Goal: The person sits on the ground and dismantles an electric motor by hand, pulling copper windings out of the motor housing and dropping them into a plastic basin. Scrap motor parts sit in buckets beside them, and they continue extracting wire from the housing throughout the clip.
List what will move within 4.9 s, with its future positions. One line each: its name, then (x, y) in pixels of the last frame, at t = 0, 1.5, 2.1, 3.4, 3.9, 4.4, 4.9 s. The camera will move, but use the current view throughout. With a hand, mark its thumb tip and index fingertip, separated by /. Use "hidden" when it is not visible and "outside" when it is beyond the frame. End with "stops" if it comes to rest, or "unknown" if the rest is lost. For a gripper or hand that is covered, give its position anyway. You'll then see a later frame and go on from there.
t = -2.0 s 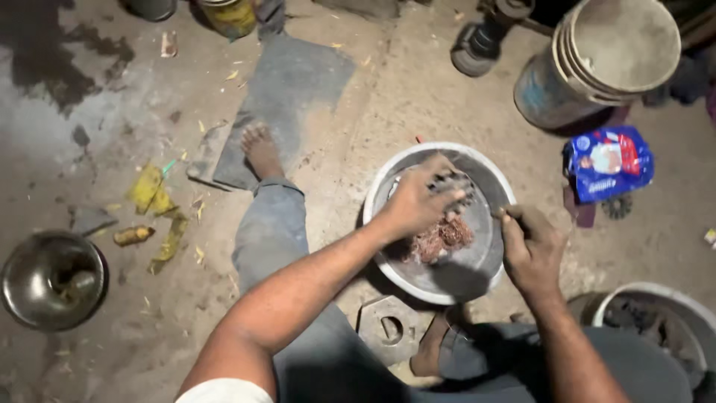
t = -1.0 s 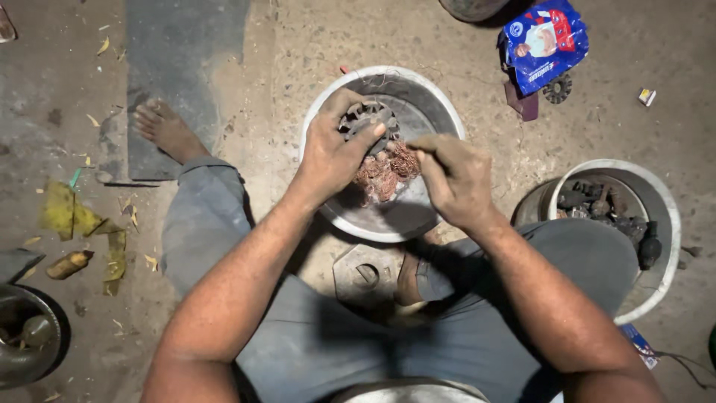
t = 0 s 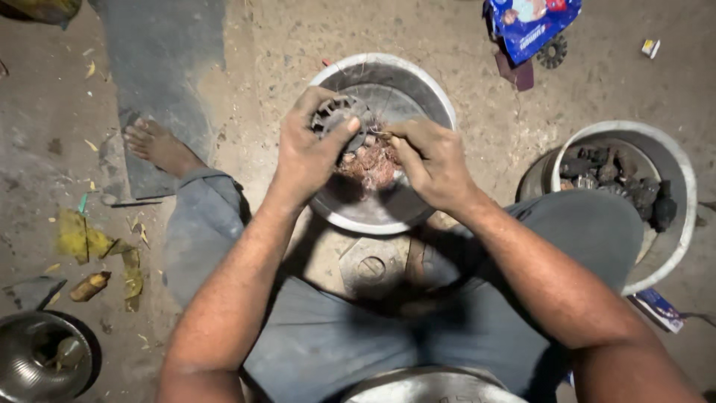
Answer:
round slotted metal motor stator: (342, 123) (335, 126) (330, 111) (343, 109) (347, 108) (334, 99) (338, 106)
thin copper wire strand: (381, 132) (377, 136) (392, 111) (381, 127) (394, 102) (374, 113) (377, 114)
left hand: (355, 125)/(349, 110) (349, 123)/(343, 103) (343, 108)/(334, 93) (354, 109)/(340, 91) (355, 103)/(350, 88) (346, 94)/(337, 80) (349, 99)/(343, 84)
right hand: (393, 141)/(383, 130) (387, 137)/(380, 133) (400, 110)/(399, 106) (398, 127)/(394, 123) (400, 102)/(399, 102) (385, 118)/(380, 109) (385, 113)/(381, 110)

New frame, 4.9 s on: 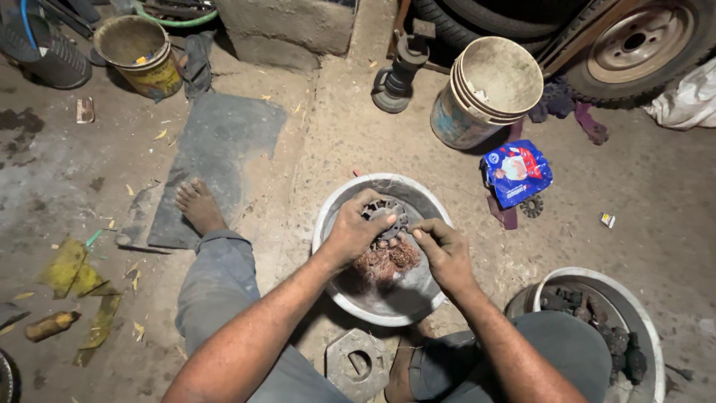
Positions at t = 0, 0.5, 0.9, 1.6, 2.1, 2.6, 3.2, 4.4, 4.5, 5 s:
right hand: (416, 233)/(413, 230) (416, 231)/(413, 226) (423, 227)/(421, 223) (427, 222)/(430, 211) (420, 229)/(417, 225) (418, 231)/(418, 210) (426, 232)/(422, 228) (413, 235)/(408, 226) (410, 238)/(404, 228) (416, 240)/(412, 243)

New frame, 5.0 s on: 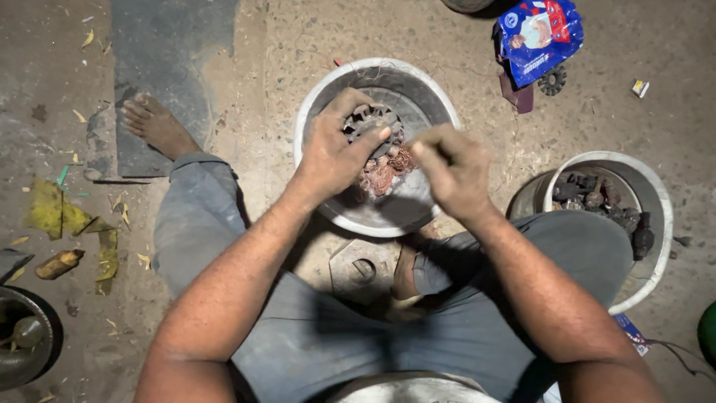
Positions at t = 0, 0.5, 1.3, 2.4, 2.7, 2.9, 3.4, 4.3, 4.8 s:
round slotted metal motor stator: (373, 130) (371, 131) (410, 110) (405, 94) (403, 107) (387, 101) (372, 107) (326, 171) (236, 203)
thin copper wire strand: (407, 146) (413, 131) hidden hidden (440, 107) (426, 121) hidden hidden hidden
left hand: (384, 127)/(374, 109) (385, 126)/(379, 109) (419, 107)/(415, 91) (422, 103)/(405, 75) (424, 115)/(412, 88) (405, 101)/(397, 82) (394, 112)/(381, 93) (342, 169)/(334, 154) (262, 191)/(245, 173)
right hand: (419, 142)/(415, 145) (423, 129)/(420, 138) (434, 126)/(435, 124) (441, 101)/(446, 95) (443, 110)/(445, 108) (433, 122)/(433, 122) (409, 136)/(412, 124) (361, 165)/(365, 154) (269, 160)/(270, 143)

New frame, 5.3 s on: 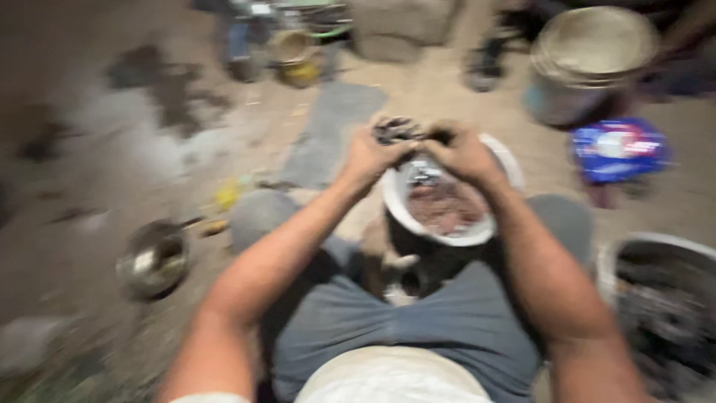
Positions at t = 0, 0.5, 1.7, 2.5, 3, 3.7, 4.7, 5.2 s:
round slotted metal motor stator: (397, 134) (478, 154) (441, 156) (445, 158) (448, 162) (456, 152) (453, 145) (457, 152)
thin copper wire strand: hidden hidden (482, 163) (465, 164) (481, 166) (489, 168) (490, 161) (477, 168)
left hand: (416, 144)/(411, 129) (495, 161)/(489, 144) (451, 155)/(448, 144) (453, 161)/(451, 150) (457, 166)/(454, 158) (464, 151)/(462, 144) (462, 148)/(456, 138) (467, 150)/(462, 138)
right hand: (424, 146)/(424, 141) (512, 170)/(514, 167) (491, 165)/(494, 157) (467, 172)/(471, 161) (490, 167)/(492, 164) (491, 172)/(496, 173) (492, 163)/(496, 159) (480, 174)/(485, 171)

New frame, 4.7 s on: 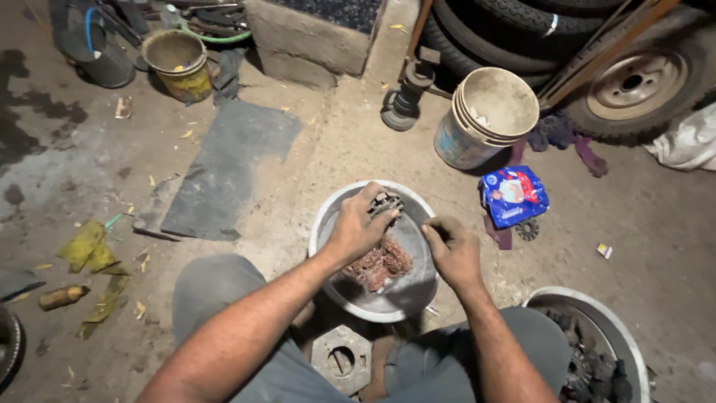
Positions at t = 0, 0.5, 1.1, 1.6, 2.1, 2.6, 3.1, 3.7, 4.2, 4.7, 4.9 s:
round slotted metal motor stator: (384, 208) (386, 213) (391, 220) (374, 221) (369, 214) (376, 214) (378, 217) (379, 218) (382, 224) stops
thin copper wire strand: (420, 225) (404, 226) hidden hidden (411, 226) (403, 228) (411, 227) (406, 229) (406, 238) stops
right hand: (422, 228)/(425, 222) (408, 233)/(413, 228) (417, 231)/(418, 225) (415, 231)/(419, 230) (418, 229)/(420, 226) (413, 234)/(410, 228) (420, 233)/(419, 228) (415, 235)/(413, 227) (414, 244)/(414, 240) (408, 245)/(410, 241) (408, 246)/(409, 239)

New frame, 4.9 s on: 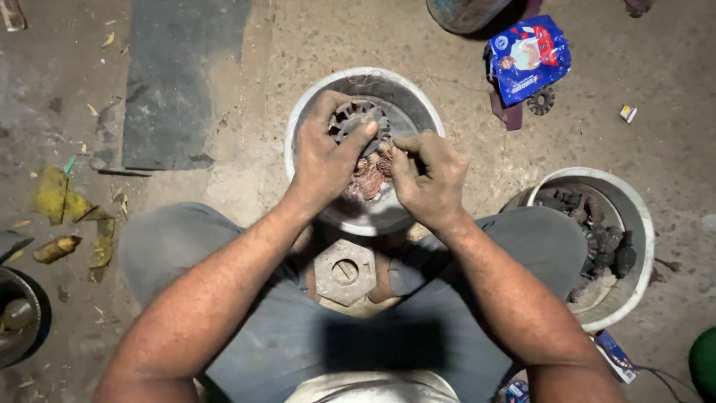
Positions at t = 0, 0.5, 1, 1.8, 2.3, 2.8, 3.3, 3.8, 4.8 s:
round slotted metal motor stator: (359, 128) (355, 127) (361, 124) (368, 122) (352, 113) (360, 117) (361, 123) (355, 133) (360, 140)
thin copper wire strand: (392, 143) (383, 145) (404, 130) (394, 135) (385, 140) (399, 136) (391, 134) (384, 143) (391, 147)
left hand: (372, 124)/(359, 109) (367, 120)/(351, 108) (370, 120)/(364, 106) (388, 130)/(379, 109) (373, 111)/(356, 99) (378, 119)/(360, 100) (377, 125)/(359, 105) (371, 131)/(356, 120) (374, 139)/(362, 125)
right hand: (399, 150)/(400, 141) (391, 151)/(393, 148) (408, 132)/(413, 139) (398, 140)/(399, 132) (392, 139)/(402, 146) (409, 136)/(418, 138) (398, 137)/(396, 131) (393, 149)/(394, 145) (396, 148)/(402, 151)

